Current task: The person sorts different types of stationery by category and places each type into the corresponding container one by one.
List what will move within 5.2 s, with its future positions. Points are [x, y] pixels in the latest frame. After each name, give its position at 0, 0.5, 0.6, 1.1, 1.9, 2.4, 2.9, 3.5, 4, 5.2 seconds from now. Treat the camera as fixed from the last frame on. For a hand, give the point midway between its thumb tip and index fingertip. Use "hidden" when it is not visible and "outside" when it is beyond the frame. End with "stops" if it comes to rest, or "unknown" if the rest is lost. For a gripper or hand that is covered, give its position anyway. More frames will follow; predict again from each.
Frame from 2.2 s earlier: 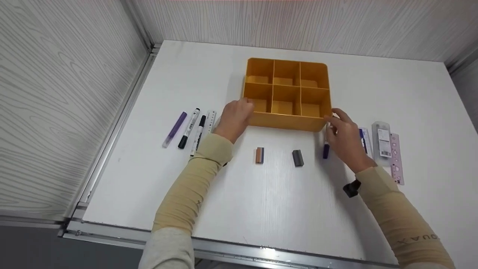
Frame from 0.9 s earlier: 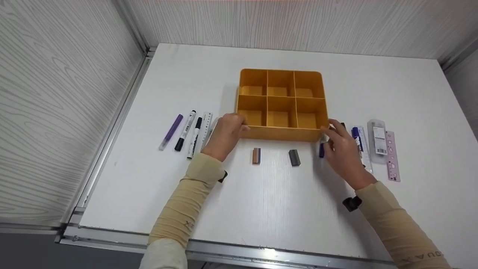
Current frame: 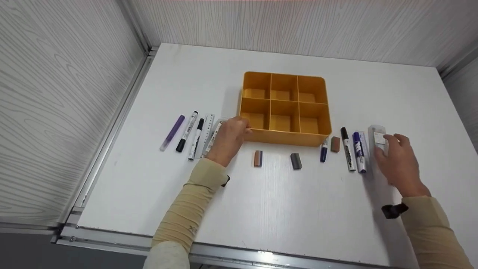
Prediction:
clear plastic case with label: [377, 138] [378, 142] [378, 142] [377, 141] [366, 124] [337, 121] [321, 123] [315, 127] [312, 127] [316, 127]
right hand: [376, 138] [373, 151] [372, 151] [375, 150] [368, 133] [344, 128] [327, 128] [317, 128] [310, 126] [326, 124]

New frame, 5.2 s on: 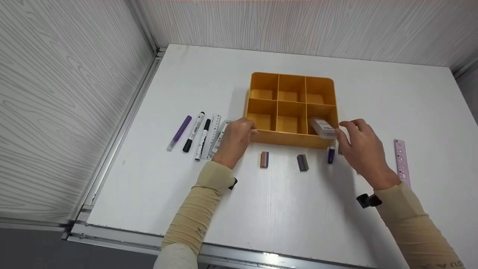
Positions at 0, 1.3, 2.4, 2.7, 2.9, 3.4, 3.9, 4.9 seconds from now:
pink ruler: [402, 163] [402, 163] [401, 161] [400, 161] [399, 160] [399, 158] [395, 147] [355, 124]
right hand: [334, 125] [400, 149] [399, 170] [402, 170] [401, 170] [403, 168] [398, 157] [361, 134]

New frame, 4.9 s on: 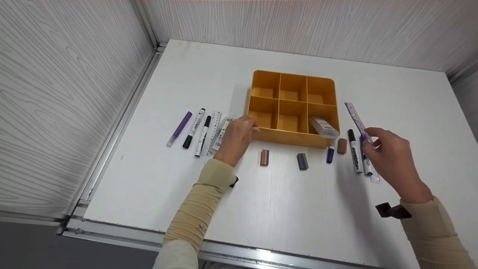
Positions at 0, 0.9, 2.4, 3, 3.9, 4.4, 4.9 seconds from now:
pink ruler: [358, 123] [304, 125] [281, 124] stops
right hand: [362, 134] [307, 132] [278, 127] [278, 123] [356, 121] [374, 139] [376, 159]

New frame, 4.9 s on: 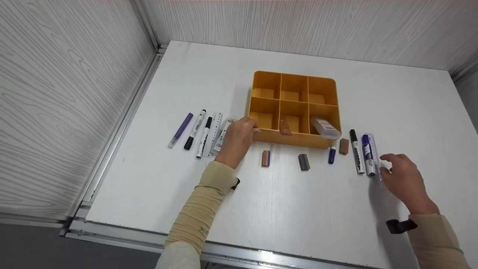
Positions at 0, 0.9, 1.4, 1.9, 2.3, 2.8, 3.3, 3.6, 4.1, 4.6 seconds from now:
clear ruler: [376, 158] [380, 155] [380, 155] [382, 155] [386, 149] [385, 137] [375, 128] [365, 122] [340, 115] [307, 121]
right hand: [378, 160] [377, 166] [383, 167] [384, 168] [388, 163] [388, 152] [383, 143] [373, 137] [349, 133] [318, 135]

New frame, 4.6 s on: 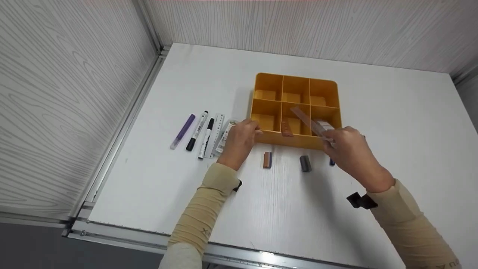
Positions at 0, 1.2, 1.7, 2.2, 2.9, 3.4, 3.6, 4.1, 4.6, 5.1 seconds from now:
clear ruler: [309, 123] [296, 129] [286, 127] stops
right hand: [320, 137] [298, 134] [283, 132] [279, 132] [312, 123] [357, 121] [365, 128] [367, 146] [360, 157] [363, 156]

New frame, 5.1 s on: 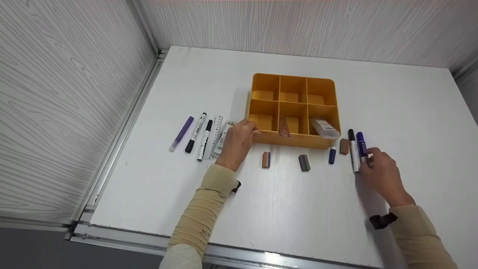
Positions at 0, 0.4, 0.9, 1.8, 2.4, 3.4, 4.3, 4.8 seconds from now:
thick blue-purple marker: [363, 151] [363, 151] [367, 147] [364, 132] [341, 125] [293, 120] [264, 120] [261, 123]
right hand: [362, 154] [362, 155] [367, 153] [368, 136] [349, 129] [306, 123] [272, 121] [264, 123]

